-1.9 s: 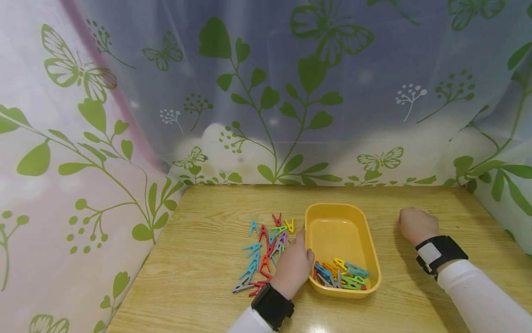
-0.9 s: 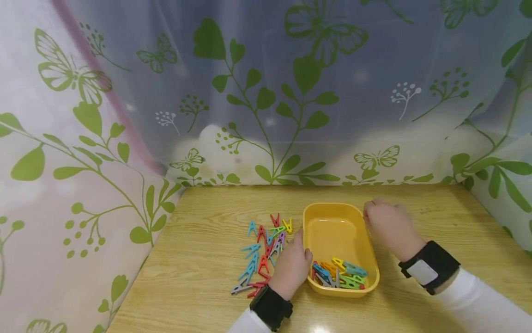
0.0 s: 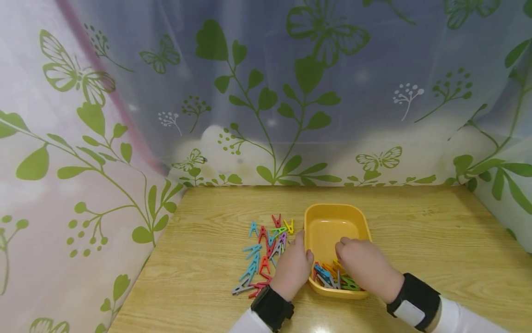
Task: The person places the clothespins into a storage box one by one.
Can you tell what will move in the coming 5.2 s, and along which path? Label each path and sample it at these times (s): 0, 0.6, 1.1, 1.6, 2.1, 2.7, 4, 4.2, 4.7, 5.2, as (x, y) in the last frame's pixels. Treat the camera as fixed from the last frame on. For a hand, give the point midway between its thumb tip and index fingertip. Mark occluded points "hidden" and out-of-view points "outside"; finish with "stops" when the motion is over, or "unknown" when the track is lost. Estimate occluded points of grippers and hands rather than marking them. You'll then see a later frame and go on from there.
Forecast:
left hand: (304, 236) (304, 236) (304, 237) (304, 237) (304, 236) (304, 236) (304, 237) (304, 236) (306, 235) (280, 241)
right hand: (336, 255) (334, 261) (335, 262) (332, 237) (349, 222) (357, 223) stops

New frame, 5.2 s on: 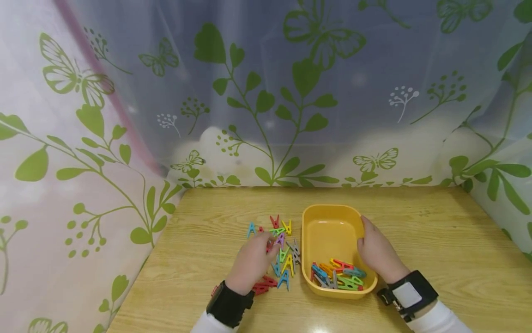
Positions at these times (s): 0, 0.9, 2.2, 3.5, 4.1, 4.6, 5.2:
red clothespin: (260, 290) (260, 290) (261, 274) (325, 267) (325, 274) (322, 275) (319, 270)
left hand: (278, 241) (254, 280) (257, 267) (319, 258) (318, 263) (316, 263) (294, 247)

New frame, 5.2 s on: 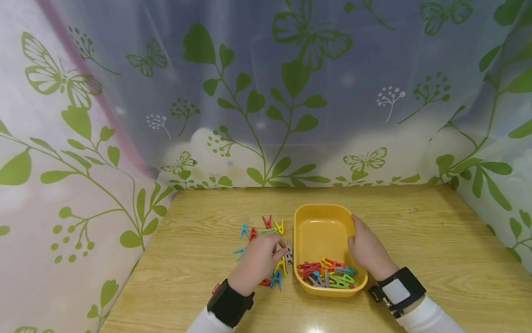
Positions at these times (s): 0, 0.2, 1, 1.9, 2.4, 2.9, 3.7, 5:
blue clothespin: (276, 279) (276, 279) (278, 278) (288, 253) (306, 262) (312, 269) (312, 275) (312, 275)
gray clothespin: (233, 293) (233, 293) (233, 293) (233, 293) (233, 293) (233, 293) (233, 293) (238, 283)
left hand: (286, 247) (281, 256) (274, 280) (283, 254) (298, 259) (302, 265) (300, 262) (247, 284)

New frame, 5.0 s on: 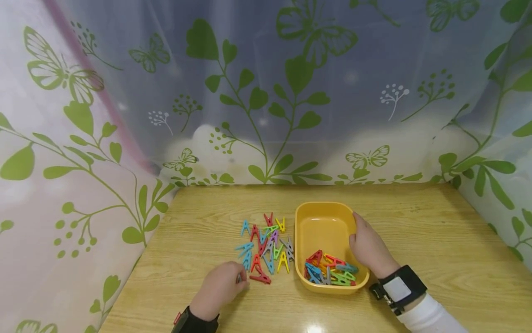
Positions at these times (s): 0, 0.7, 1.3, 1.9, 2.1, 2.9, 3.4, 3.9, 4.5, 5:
gray clothespin: (239, 279) hidden hidden hidden hidden hidden (317, 268) (312, 264) stops
left hand: (249, 280) (248, 280) (260, 256) (306, 252) (313, 253) (318, 263) (319, 264) (287, 256) (257, 269) (257, 274)

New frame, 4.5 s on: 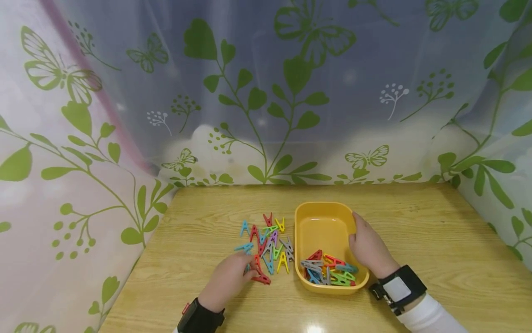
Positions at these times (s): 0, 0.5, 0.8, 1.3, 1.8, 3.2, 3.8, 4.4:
red clothespin: (261, 278) (262, 278) (262, 276) (267, 269) (290, 260) (307, 274) stops
left hand: (257, 269) (256, 275) (257, 274) (262, 270) (281, 261) (300, 267) (271, 260) (243, 264)

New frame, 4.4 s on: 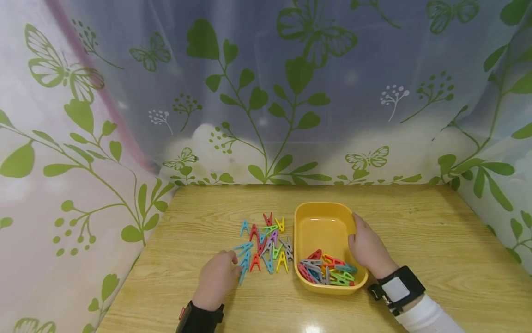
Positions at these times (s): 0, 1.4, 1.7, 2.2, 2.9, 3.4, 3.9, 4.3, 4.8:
light blue clothespin: (243, 273) (242, 262) (265, 251) (297, 261) (307, 264) stops
left hand: (242, 263) (239, 261) (258, 255) (288, 258) (299, 259) (301, 260) (300, 261) (271, 251) (240, 260)

